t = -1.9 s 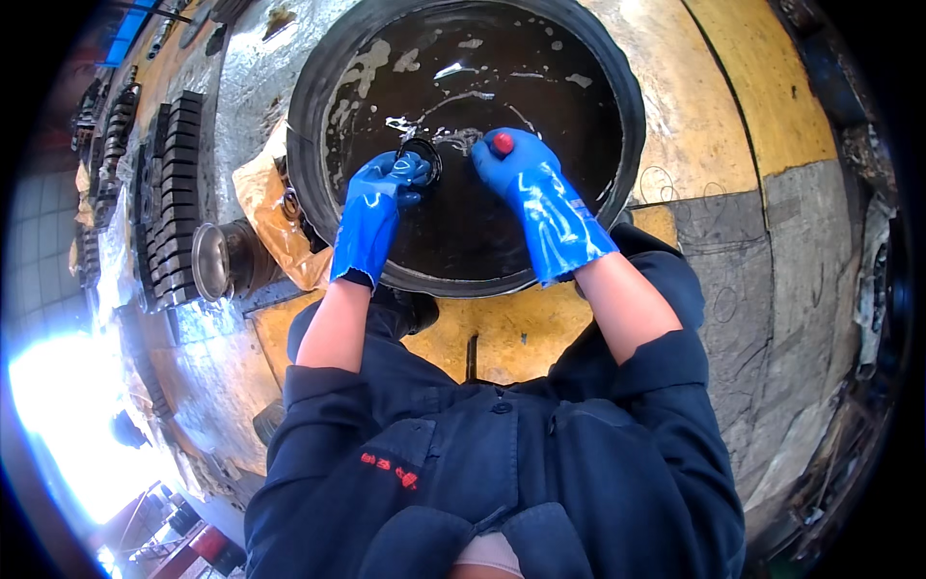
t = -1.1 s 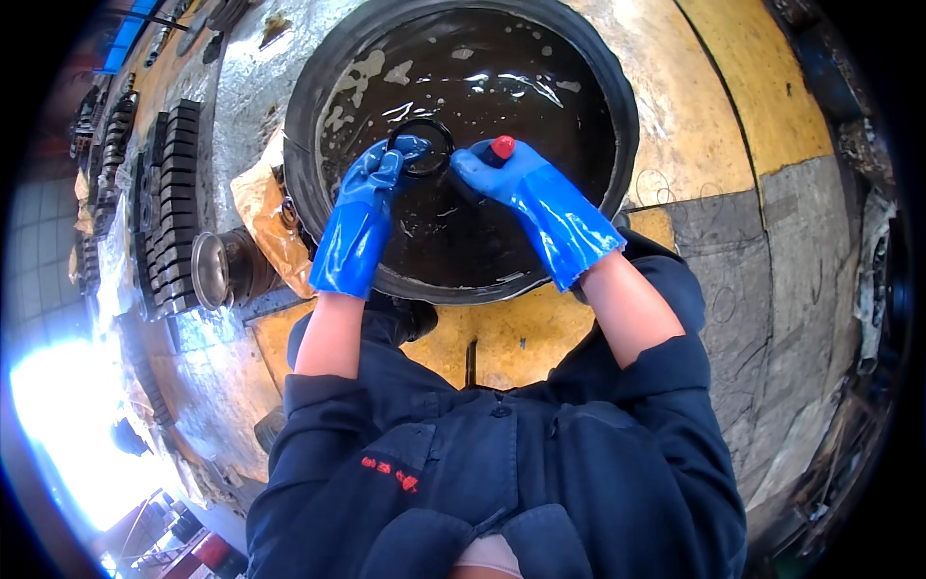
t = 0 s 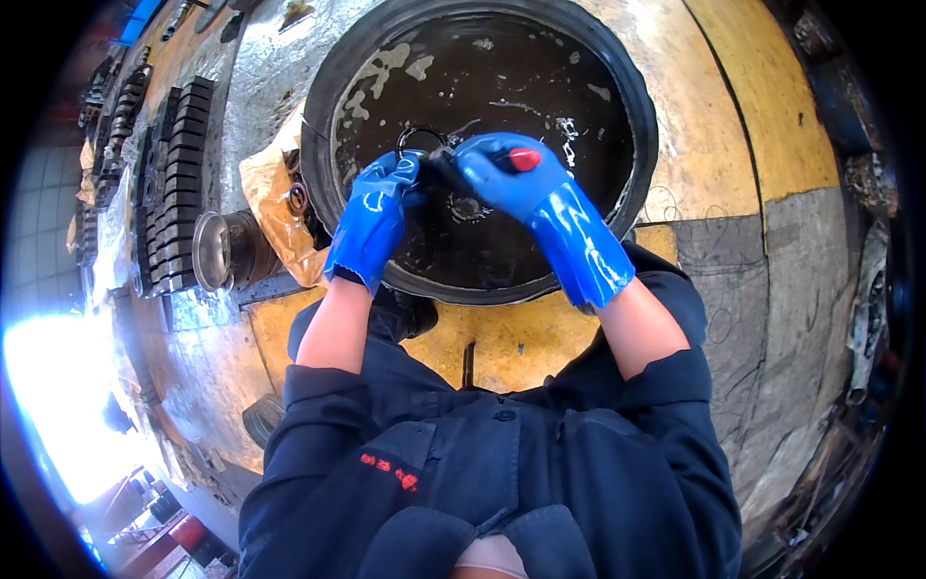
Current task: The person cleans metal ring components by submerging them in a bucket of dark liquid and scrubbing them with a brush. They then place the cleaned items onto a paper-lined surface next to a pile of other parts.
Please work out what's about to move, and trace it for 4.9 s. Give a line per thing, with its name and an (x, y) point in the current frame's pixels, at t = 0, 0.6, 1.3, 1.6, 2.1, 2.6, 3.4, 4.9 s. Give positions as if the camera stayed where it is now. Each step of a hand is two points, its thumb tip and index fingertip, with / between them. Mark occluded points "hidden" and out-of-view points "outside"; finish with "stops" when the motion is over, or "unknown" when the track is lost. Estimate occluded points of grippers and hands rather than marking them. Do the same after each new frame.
paintbrush with red-tipped black handle: (477, 161) (498, 140) (514, 149) (536, 136) (530, 143) (541, 127) (622, 93) (625, 94)
black metal ring: (422, 152) (441, 157) (432, 146) (373, 135) (232, 166) hidden hidden hidden
left hand: (414, 160)/(427, 158) (434, 175)/(425, 157) (421, 161)/(430, 154) (366, 146)/(372, 140) (232, 170)/(233, 167) (245, 164)/(255, 153) (580, 147)/(548, 114) (566, 197)/(560, 192)
right hand: (466, 162)/(459, 159) (500, 122)/(494, 121) (515, 129)/(523, 136) (525, 119)/(527, 118) (521, 128)/(524, 129) (529, 113)/(534, 111) (625, 104)/(623, 108) (628, 78)/(612, 92)

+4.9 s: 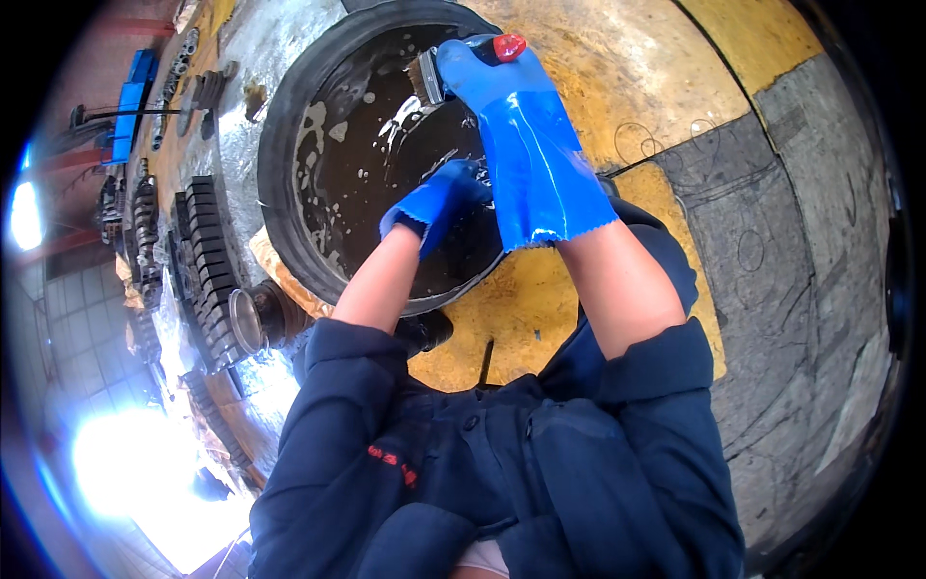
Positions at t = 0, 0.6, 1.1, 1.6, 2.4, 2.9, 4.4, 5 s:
paintbrush with red-tipped black handle: (457, 65) (419, 162) (403, 194) (400, 188) (382, 222) (379, 207) (397, 190) (392, 202)
black metal ring: hidden (396, 234) (383, 209) (394, 196) (375, 227) (374, 221) (373, 208) (365, 203)
left hand: (494, 180)/(493, 176) (382, 232)/(386, 236) (383, 223)/(387, 200) (394, 207)/(394, 195) (370, 224)/(379, 209) (367, 220)/(379, 212) (365, 212)/(372, 205) (362, 208)/(363, 197)
right hand: (445, 51)/(449, 70) (405, 159)/(418, 163) (379, 211)/(375, 202) (386, 199)/(387, 193) (367, 229)/(368, 218) (369, 212)/(374, 199) (385, 199)/(395, 187) (382, 197)/(389, 208)

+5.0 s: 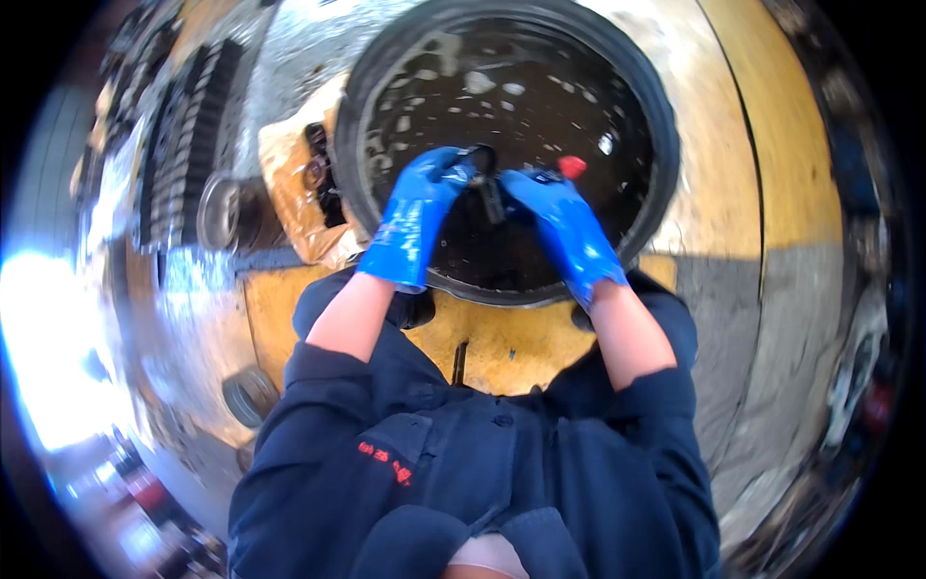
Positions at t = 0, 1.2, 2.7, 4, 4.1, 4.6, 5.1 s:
paintbrush with red-tipped black handle: (518, 185) (542, 164) (502, 177) (539, 176) (538, 182) (518, 184) (545, 175)
left hand: (477, 168)/(472, 156) (471, 170)/(479, 169) (464, 162)/(475, 161) (459, 168)/(456, 153) (457, 168)/(454, 152) (475, 166)/(475, 136) (466, 166)/(475, 168)
right hand: (516, 175)/(505, 186) (519, 162)/(521, 153) (493, 174)/(499, 184) (527, 161)/(520, 172) (533, 162)/(521, 172) (503, 190)/(514, 190) (532, 173)/(541, 173)

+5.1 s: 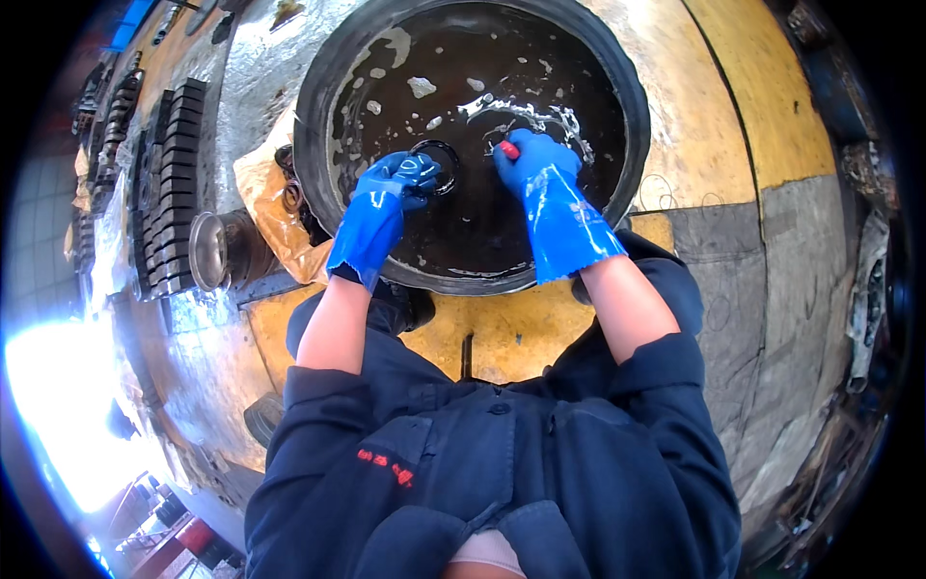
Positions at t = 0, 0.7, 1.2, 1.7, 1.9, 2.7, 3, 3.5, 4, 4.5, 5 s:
paintbrush with red-tipped black handle: (506, 153) (493, 157) (459, 170) (463, 162) (468, 148) (443, 178) (445, 177) (457, 156) (482, 155) (527, 151) (512, 140)
black metal ring: (434, 168) (432, 151) (425, 149) (427, 152) (417, 161) hidden hidden (414, 146) (424, 160) (441, 163) (451, 163)
left hand: (421, 163)/(433, 162) (416, 157)/(420, 152) (419, 156)/(421, 149) (417, 156)/(419, 146) (402, 166)/(413, 148) (413, 195)/(420, 167) (413, 197)/(422, 176) (403, 185)/(413, 166) (419, 165)/(437, 158) (429, 169)/(441, 164) (445, 177)/(445, 165)
right hand: (492, 154)/(502, 152) (484, 143)/(479, 160) (445, 170)/(450, 168) (460, 164)/(467, 163) (455, 151)/(468, 155) (425, 194)/(425, 188) (435, 192)/(437, 182) (444, 170)/(442, 169) (466, 155)/(464, 153) (500, 149)/(506, 158) (486, 134)/(491, 140)

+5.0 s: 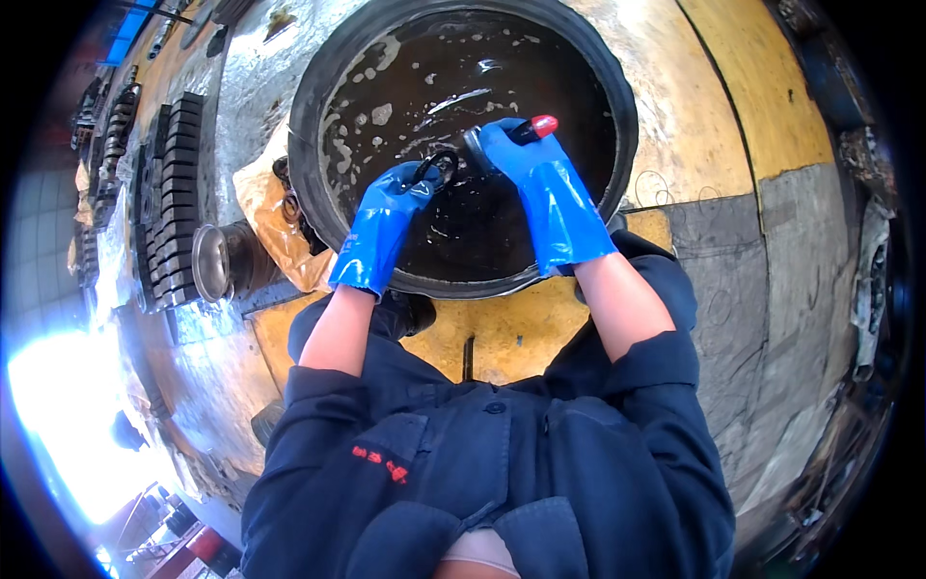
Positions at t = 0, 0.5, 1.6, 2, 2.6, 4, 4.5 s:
paintbrush with red-tipped black handle: (498, 143) (500, 141) (470, 186) (469, 143) (462, 161) (467, 173) (497, 147)
black metal ring: (438, 169) (429, 161) (444, 194) (403, 157) (428, 164) (442, 175) (412, 164)
left hand: (433, 184)/(432, 171) (425, 181)/(424, 161) (436, 200)/(436, 174) (411, 171)/(413, 169) (424, 174)/(423, 164) (427, 173)/(425, 149) (406, 162)/(407, 160)
right hand: (471, 138)/(477, 144) (483, 137)/(485, 145) (473, 187)/(478, 186) (462, 138)/(465, 149) (444, 168)/(451, 169) (461, 188)/(473, 181) (475, 155)/(489, 154)

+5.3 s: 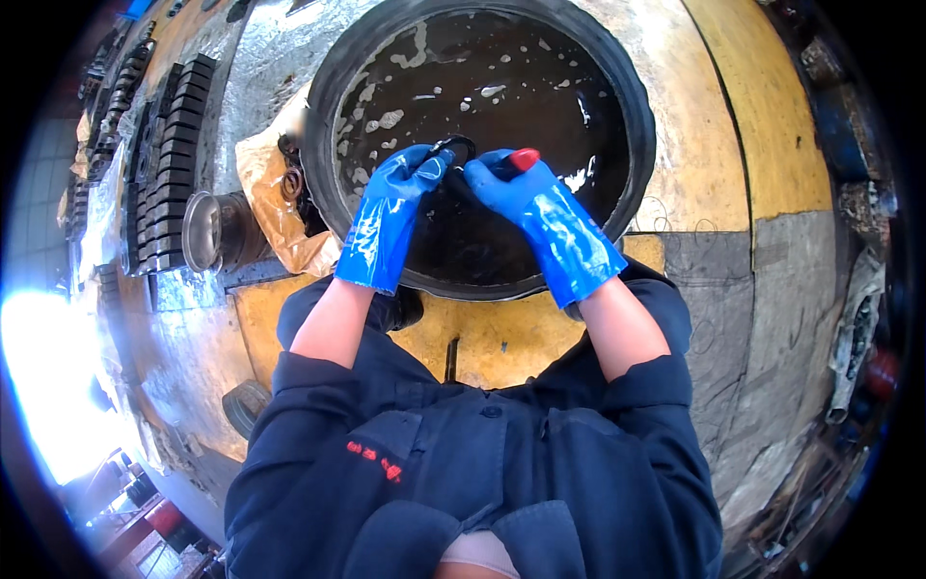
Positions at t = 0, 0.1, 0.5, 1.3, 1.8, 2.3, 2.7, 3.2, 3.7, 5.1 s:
paintbrush with red-tipped black handle: (489, 171) (489, 167) (533, 182) (542, 236) (528, 250) (512, 236) (524, 170) (536, 113) (536, 106) (507, 145)
black metal ring: (453, 159) (454, 154) (424, 135) (271, 166) hidden hidden hidden hidden hidden hidden
left hand: (447, 158)/(448, 155) (446, 155)/(448, 152) (412, 133)/(421, 132) (263, 167)/(271, 160) (271, 195)/(277, 193) (283, 133)/(290, 115) (451, 197)/(435, 150) (443, 193)/(438, 165) (419, 195)/(421, 172) (426, 173)/(431, 169)
right hand: (471, 165)/(476, 170) (476, 161)/(486, 161) (512, 174)/(520, 173) (517, 235)/(523, 229) (512, 244)/(518, 239) (500, 232)/(511, 235) (507, 173)/(516, 172) (520, 118)/(530, 125) (524, 110)/(527, 117) (486, 147)/(483, 154)

